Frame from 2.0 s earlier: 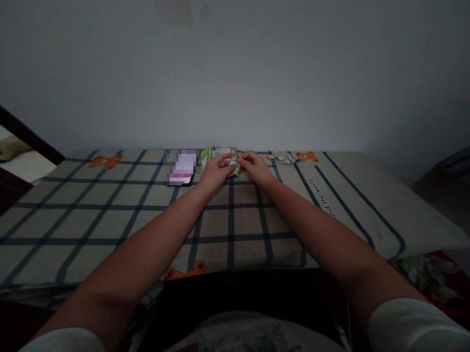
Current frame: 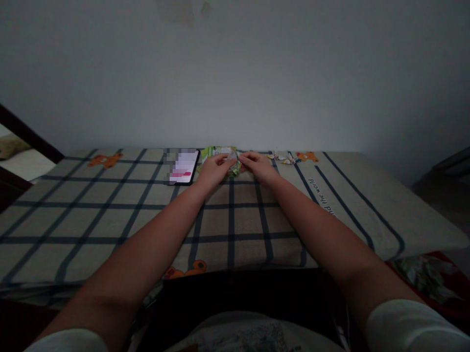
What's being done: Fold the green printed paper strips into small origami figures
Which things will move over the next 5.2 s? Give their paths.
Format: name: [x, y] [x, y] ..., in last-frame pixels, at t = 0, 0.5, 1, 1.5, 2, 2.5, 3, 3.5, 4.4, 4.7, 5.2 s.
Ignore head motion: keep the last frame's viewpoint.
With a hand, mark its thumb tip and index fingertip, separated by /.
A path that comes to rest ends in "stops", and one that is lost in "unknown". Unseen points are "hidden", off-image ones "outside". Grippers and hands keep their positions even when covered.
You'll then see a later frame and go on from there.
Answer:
left hand: [238, 160]/[235, 158] [236, 157]/[235, 163] [235, 156]/[233, 164] [234, 156]/[232, 159] [235, 158]/[234, 161] [235, 157]/[234, 159] [233, 155]/[232, 159] [226, 148]/[231, 154] [232, 153]/[236, 154] [235, 155]/[237, 157] [238, 157]/[235, 161]

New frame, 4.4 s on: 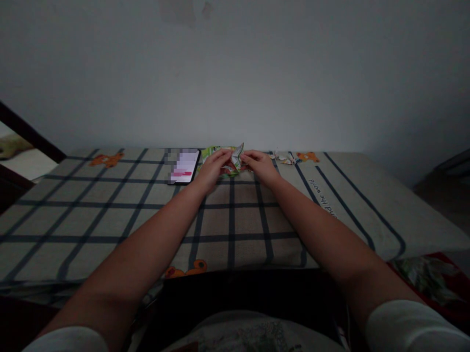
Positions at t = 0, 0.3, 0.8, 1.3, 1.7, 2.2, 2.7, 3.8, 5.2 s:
left hand: [233, 153]/[236, 154] [236, 155]/[237, 157] [239, 157]/[235, 161] [240, 160]/[234, 163] [240, 161]/[235, 164] [241, 163]/[239, 166] [242, 165]/[241, 168] [237, 161]/[234, 150] [241, 165]/[236, 149]

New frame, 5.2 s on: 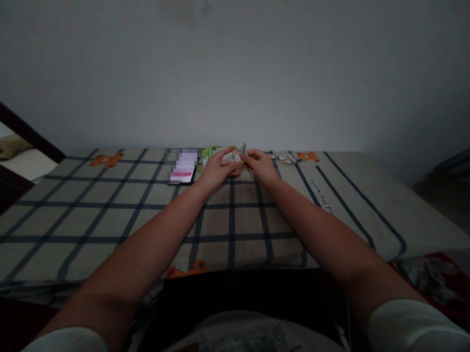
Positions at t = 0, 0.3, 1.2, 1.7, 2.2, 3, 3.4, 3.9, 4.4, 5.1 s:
folded green printed paper: [239, 157] [239, 158] [235, 164] [233, 160] [230, 158] [231, 158] [230, 165] [236, 156] [235, 160] [236, 162]
left hand: [241, 165]/[236, 149] [240, 166]/[234, 148] [237, 159]/[235, 157] [236, 155]/[233, 157] [233, 153]/[231, 156] [233, 154]/[232, 156] [235, 157]/[233, 159] [234, 159]/[233, 161] [232, 161]/[229, 165] [235, 164]/[232, 169]
right hand: [239, 155]/[243, 157] [240, 155]/[244, 157] [236, 161]/[238, 166] [234, 163]/[237, 168] [231, 166]/[234, 166] [236, 161]/[238, 155] [234, 166]/[233, 162] [238, 162]/[237, 162] stops

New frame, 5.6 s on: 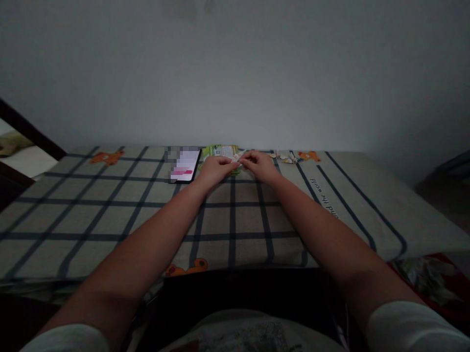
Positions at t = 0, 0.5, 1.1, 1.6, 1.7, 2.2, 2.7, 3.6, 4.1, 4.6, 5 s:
left hand: [239, 164]/[236, 169] [238, 158]/[235, 162] [239, 160]/[237, 165] [239, 160]/[238, 166] [239, 160]/[238, 166] [240, 161]/[238, 168] [243, 165]/[239, 167] [236, 154]/[232, 162] [236, 157]/[228, 165] [236, 159]/[227, 167] [237, 154]/[233, 160]
right hand: [239, 161]/[240, 163] [239, 155]/[240, 157] [239, 157]/[238, 159] [238, 156]/[239, 161] [238, 155]/[239, 162] [237, 157]/[240, 163] [238, 157]/[240, 162] [233, 164]/[235, 170] [232, 167]/[236, 172] [232, 164]/[237, 171] [236, 160]/[240, 166]

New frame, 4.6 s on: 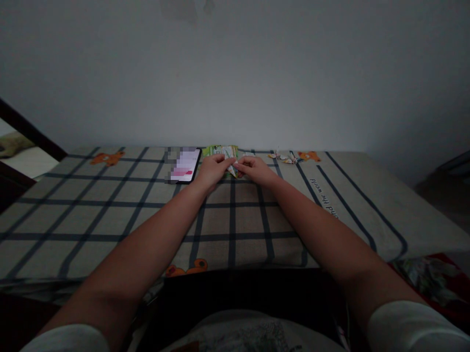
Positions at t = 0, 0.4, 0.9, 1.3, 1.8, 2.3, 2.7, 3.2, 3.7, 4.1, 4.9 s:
folded green printed paper: [234, 166] [236, 161] [238, 162] [236, 161] [236, 160] [236, 160] [239, 159] [238, 157] [238, 161] stops
left hand: [236, 159]/[227, 168] [237, 155]/[232, 161] [235, 157]/[231, 161] [237, 158]/[233, 161] [237, 157]/[232, 160] [236, 155]/[230, 160] [240, 160]/[237, 158] [238, 157]/[236, 154] [240, 160]/[236, 158] stops
right hand: [232, 165]/[237, 171] [235, 160]/[240, 166] [234, 165]/[233, 164] [235, 165]/[236, 166] [237, 162]/[236, 165] [237, 163]/[235, 164] [240, 162]/[238, 163] [240, 154]/[242, 154] [238, 158]/[240, 163] [238, 159]/[240, 164] [236, 163]/[239, 166]

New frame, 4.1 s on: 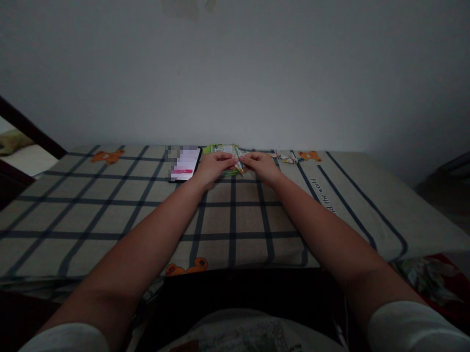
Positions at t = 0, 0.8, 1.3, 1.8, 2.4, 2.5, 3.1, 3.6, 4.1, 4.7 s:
left hand: [241, 160]/[236, 159] [240, 158]/[237, 158] [242, 158]/[240, 159] [243, 161]/[240, 164] [243, 164]/[240, 165] [243, 165]/[240, 164] [237, 154]/[234, 157] [235, 156]/[236, 155] [238, 155]/[237, 155] [231, 154]/[231, 158]

